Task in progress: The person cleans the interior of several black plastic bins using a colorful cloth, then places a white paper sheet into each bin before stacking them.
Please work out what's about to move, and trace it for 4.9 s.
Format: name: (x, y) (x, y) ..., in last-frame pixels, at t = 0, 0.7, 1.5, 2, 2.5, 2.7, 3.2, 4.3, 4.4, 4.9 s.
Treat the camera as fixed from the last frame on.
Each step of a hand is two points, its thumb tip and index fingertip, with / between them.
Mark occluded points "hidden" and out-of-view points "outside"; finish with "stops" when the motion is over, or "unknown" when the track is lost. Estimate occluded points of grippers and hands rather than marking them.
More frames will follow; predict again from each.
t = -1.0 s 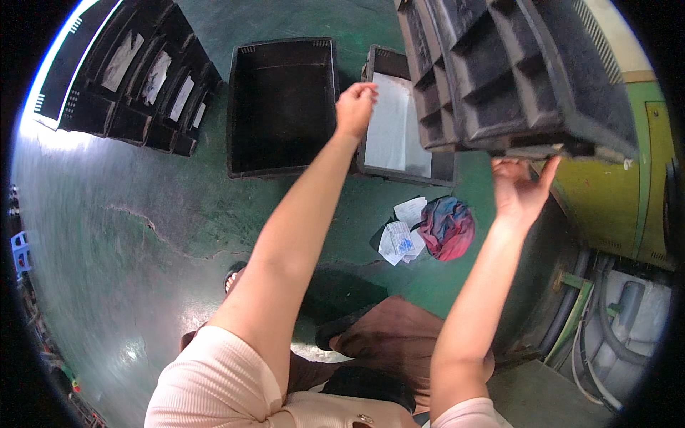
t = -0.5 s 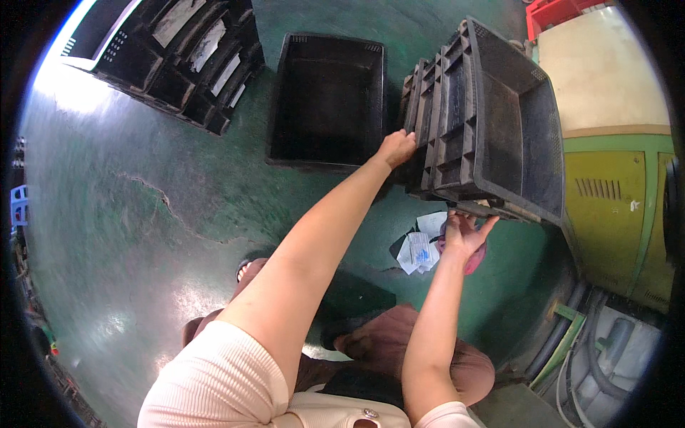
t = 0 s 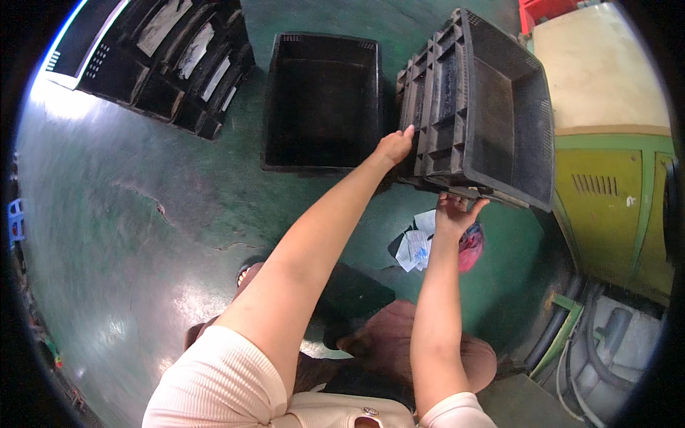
dusty black plastic bin: (501, 112) (514, 123) (541, 98) (537, 94) (541, 96) (541, 97) (540, 100) (542, 118) (539, 109) (534, 96)
stack of black plastic bins: (433, 120) (466, 170) stops
white paper sheet: hidden hidden (443, 156) (448, 152) (448, 154) (449, 152) (457, 158) (534, 185) (556, 176) (527, 167)
left hand: (411, 126)/(404, 137) (467, 182)/(470, 156) (491, 85)/(481, 62) (493, 76)/(484, 51) (501, 77)/(485, 58) unknown
right hand: (490, 202)/(470, 188) (477, 232)/(479, 235) (450, 154)/(460, 164) (452, 153)/(465, 152) (461, 153)/(469, 156) (466, 150)/(473, 154) (473, 138)/(478, 140) (497, 206)/(499, 200) (520, 184)/(523, 181) (532, 155)/(532, 156)

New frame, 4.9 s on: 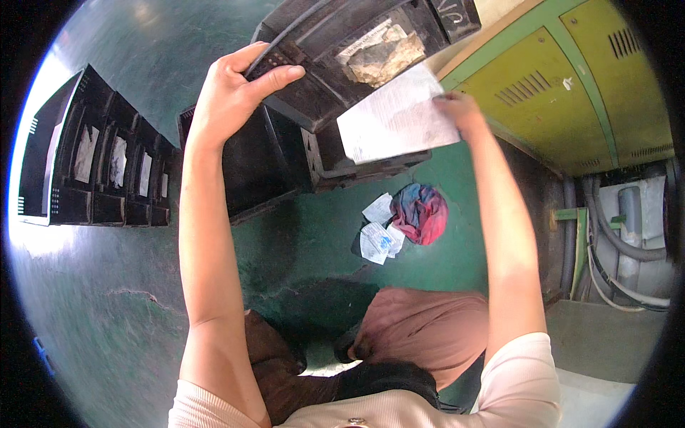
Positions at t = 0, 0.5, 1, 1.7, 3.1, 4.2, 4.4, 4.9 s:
dusty black plastic bin: (359, 53) (376, 67) (378, 81) (365, 88) stops
black plastic bin with paper liner: (353, 184) (353, 184) (353, 184) (353, 184) (353, 184) (353, 184) (353, 184) (326, 183)
white paper sheet: (398, 118) (365, 149) hidden hidden hidden hidden hidden hidden
left hand: (292, 72)/(288, 61) (340, 110)/(327, 88) (355, 149)/(348, 126) (142, 257)/(141, 240) (45, 251)/(31, 256) (65, 291)/(49, 281) (91, 263)/(77, 247) (294, 118)/(275, 92)
right hand: (434, 102)/(438, 102) (418, 120)/(429, 118) (450, 115)/(460, 108) (275, 184)/(284, 195) unknown

